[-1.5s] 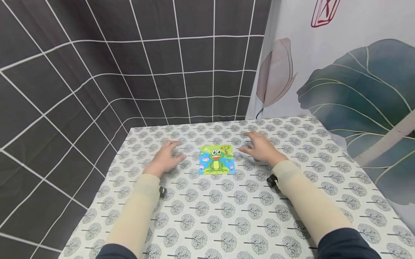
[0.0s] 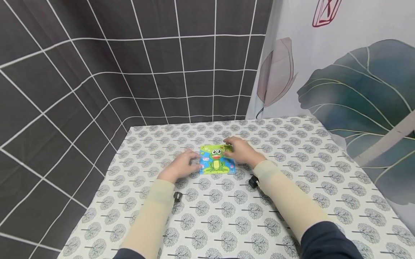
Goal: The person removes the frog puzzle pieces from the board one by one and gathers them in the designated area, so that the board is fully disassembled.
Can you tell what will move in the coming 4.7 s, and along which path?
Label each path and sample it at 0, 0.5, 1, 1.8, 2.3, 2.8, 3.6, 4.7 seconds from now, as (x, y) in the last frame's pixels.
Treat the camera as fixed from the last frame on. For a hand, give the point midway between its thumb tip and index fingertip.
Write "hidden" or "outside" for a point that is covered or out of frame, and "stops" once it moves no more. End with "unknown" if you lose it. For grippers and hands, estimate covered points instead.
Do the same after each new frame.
right hand: (225, 147) (219, 150) (214, 152) stops

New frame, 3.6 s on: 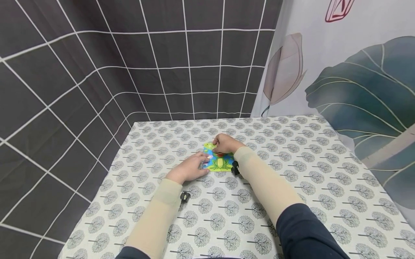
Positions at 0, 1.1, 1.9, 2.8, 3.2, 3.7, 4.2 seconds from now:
green and blue puzzle piece: (210, 147) (210, 148) (210, 147) (212, 147) (219, 146) (226, 143) (235, 141)
right hand: (215, 149) (216, 148) (216, 146) (219, 145) (225, 143) (234, 141) (242, 139)

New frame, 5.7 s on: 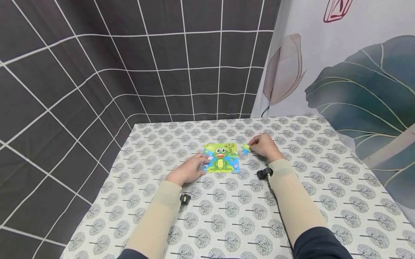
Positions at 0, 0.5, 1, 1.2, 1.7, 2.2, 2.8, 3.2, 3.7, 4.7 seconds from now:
right hand: (253, 147) (251, 146) (251, 145) (250, 144) (244, 144) (238, 145) (232, 146) (230, 148) (228, 149) (227, 151)

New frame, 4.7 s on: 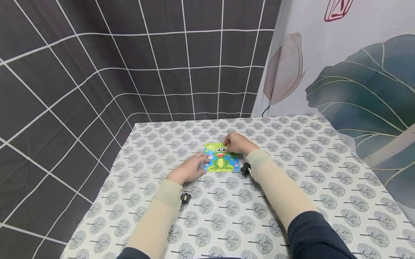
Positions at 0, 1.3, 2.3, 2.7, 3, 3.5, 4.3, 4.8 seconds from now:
right hand: (227, 150) (228, 149) (228, 147) (229, 147) (229, 147) (228, 147) (229, 146) (235, 146)

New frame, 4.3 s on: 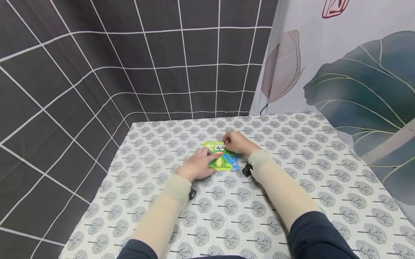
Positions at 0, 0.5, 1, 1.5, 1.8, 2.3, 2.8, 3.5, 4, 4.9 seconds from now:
frog eyes puzzle piece: (219, 146) (226, 145) (233, 144) (244, 141) (251, 143) (257, 145) (259, 146) (259, 146) (258, 146) hidden
right hand: (227, 145) (233, 145) (242, 144) (253, 141) (260, 143) (265, 144) (267, 145) (267, 145) (265, 141) (240, 144)

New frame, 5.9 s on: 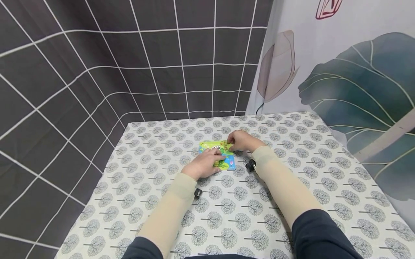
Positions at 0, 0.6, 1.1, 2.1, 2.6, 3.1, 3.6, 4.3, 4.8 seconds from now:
tree pattern puzzle piece: (226, 145) (225, 145) (226, 145) (224, 145) (225, 145) (226, 145) (230, 144) (242, 143) (252, 143)
right hand: (231, 147) (230, 148) (230, 147) (229, 146) (230, 146) (232, 146) (236, 145) (247, 144) (258, 143)

